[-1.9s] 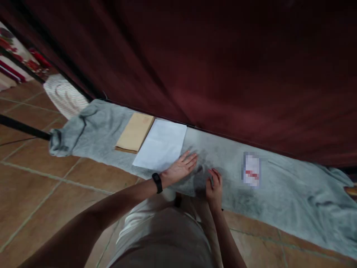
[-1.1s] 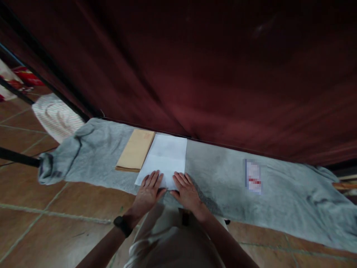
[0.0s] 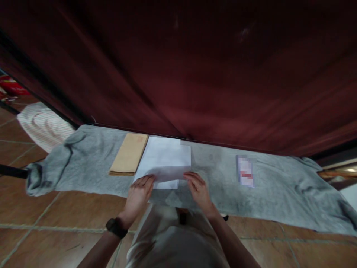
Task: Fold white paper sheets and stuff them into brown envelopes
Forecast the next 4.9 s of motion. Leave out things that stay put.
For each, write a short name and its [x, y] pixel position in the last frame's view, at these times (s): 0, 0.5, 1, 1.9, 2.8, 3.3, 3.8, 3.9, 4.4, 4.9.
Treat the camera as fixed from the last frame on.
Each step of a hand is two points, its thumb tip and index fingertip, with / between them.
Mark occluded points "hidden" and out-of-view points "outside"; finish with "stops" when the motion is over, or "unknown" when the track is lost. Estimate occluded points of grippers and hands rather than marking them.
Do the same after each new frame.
white paper sheet: [166, 163] [187, 148] [197, 169] [201, 169] [204, 171] [203, 173] stops
left hand: [153, 184]/[158, 178] [177, 172]/[173, 167] [196, 195]/[191, 191] [184, 184]/[182, 185] [187, 190]/[182, 180] [183, 193]/[183, 183] [206, 205]/[209, 192] [205, 208]/[209, 193] [186, 203]/[194, 193] [189, 185]/[188, 185]
right hand: [189, 180]/[181, 176] [214, 170]/[212, 163] [213, 177]/[210, 175] [217, 172]/[215, 172] [223, 211]/[216, 194] [223, 211]/[212, 197] [219, 210]/[212, 200] [219, 210]/[213, 199] [222, 203]/[216, 198] [222, 195]/[217, 192]

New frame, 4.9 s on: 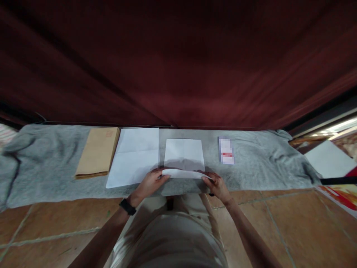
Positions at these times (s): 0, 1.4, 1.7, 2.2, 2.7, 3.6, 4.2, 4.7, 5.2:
white paper sheet: [184, 163] [184, 154] [184, 154] stops
left hand: [169, 175]/[170, 175] [170, 157]/[166, 158] [170, 156]/[166, 156] [170, 152]/[167, 152] [170, 148]/[167, 149] [171, 147]/[168, 148] [173, 148]/[172, 142] [183, 155]/[183, 146] [181, 154]/[182, 146]
right hand: [203, 179]/[199, 176] [199, 157]/[202, 159] [200, 156]/[203, 156] [200, 153]/[203, 153] [199, 149]/[203, 150] [193, 152]/[194, 144] [188, 156]/[190, 148] [188, 155]/[188, 147] [184, 151]/[183, 145]

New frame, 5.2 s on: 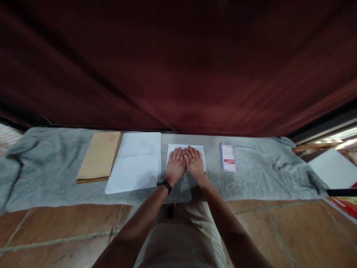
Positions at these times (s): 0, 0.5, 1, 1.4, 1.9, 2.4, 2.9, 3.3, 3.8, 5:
left hand: [183, 160]/[184, 151] [187, 157]/[187, 149] [180, 156]/[176, 148] [183, 160]/[182, 151] [182, 160]/[182, 151] [191, 157]/[191, 149] [191, 168]/[191, 158] [189, 173]/[189, 163] [187, 155]/[187, 148] [174, 166]/[170, 156]
right hand: [186, 157]/[185, 150] [191, 157]/[192, 150] [191, 158]/[192, 149] [190, 157]/[191, 149] [191, 158]/[192, 150] [195, 158]/[196, 150] [195, 158]/[196, 150] unknown

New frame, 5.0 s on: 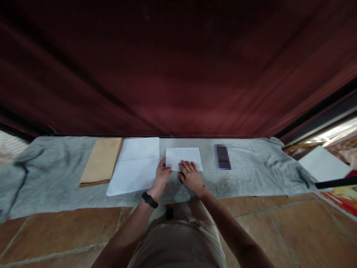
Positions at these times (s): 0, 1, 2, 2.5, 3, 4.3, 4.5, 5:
left hand: [171, 167]/[168, 159] [173, 167]/[172, 156] [185, 167]/[185, 158] [179, 172]/[180, 163] [180, 172]/[180, 163] [183, 168]/[182, 159] [182, 174]/[180, 165] [171, 176]/[179, 168]

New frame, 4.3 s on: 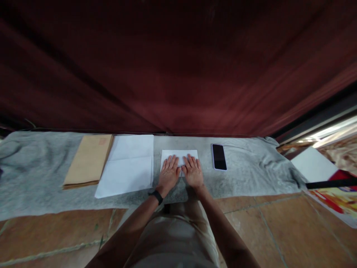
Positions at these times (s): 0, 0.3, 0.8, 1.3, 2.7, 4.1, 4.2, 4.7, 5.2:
left hand: [178, 168]/[177, 158] [176, 175]/[175, 165] [165, 176]/[174, 168] [182, 189]/[183, 175] [173, 167]/[173, 170] [174, 160]/[171, 162] [174, 160]/[171, 161] stops
right hand: [183, 167]/[184, 158] [188, 161]/[187, 155] [196, 157]/[193, 156] [199, 173]/[198, 175] [197, 171]/[195, 176] [196, 164]/[198, 169] [196, 163]/[198, 168] [195, 163]/[197, 161] [186, 168]/[188, 159]

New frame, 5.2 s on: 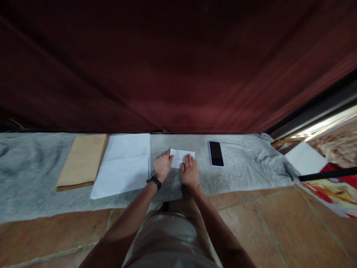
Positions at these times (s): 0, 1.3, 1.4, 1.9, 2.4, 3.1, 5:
left hand: [172, 156]/[168, 156] [177, 164]/[175, 154] [179, 164]/[178, 154] [176, 160]/[175, 151] [177, 167]/[180, 157] [174, 167]/[172, 157] [174, 159]/[174, 154]
right hand: [183, 165]/[186, 157] [186, 165]/[188, 156] [186, 165]/[188, 156] [186, 165]/[188, 156] [178, 162]/[178, 154] [188, 165]/[191, 156] [190, 160]/[182, 157]

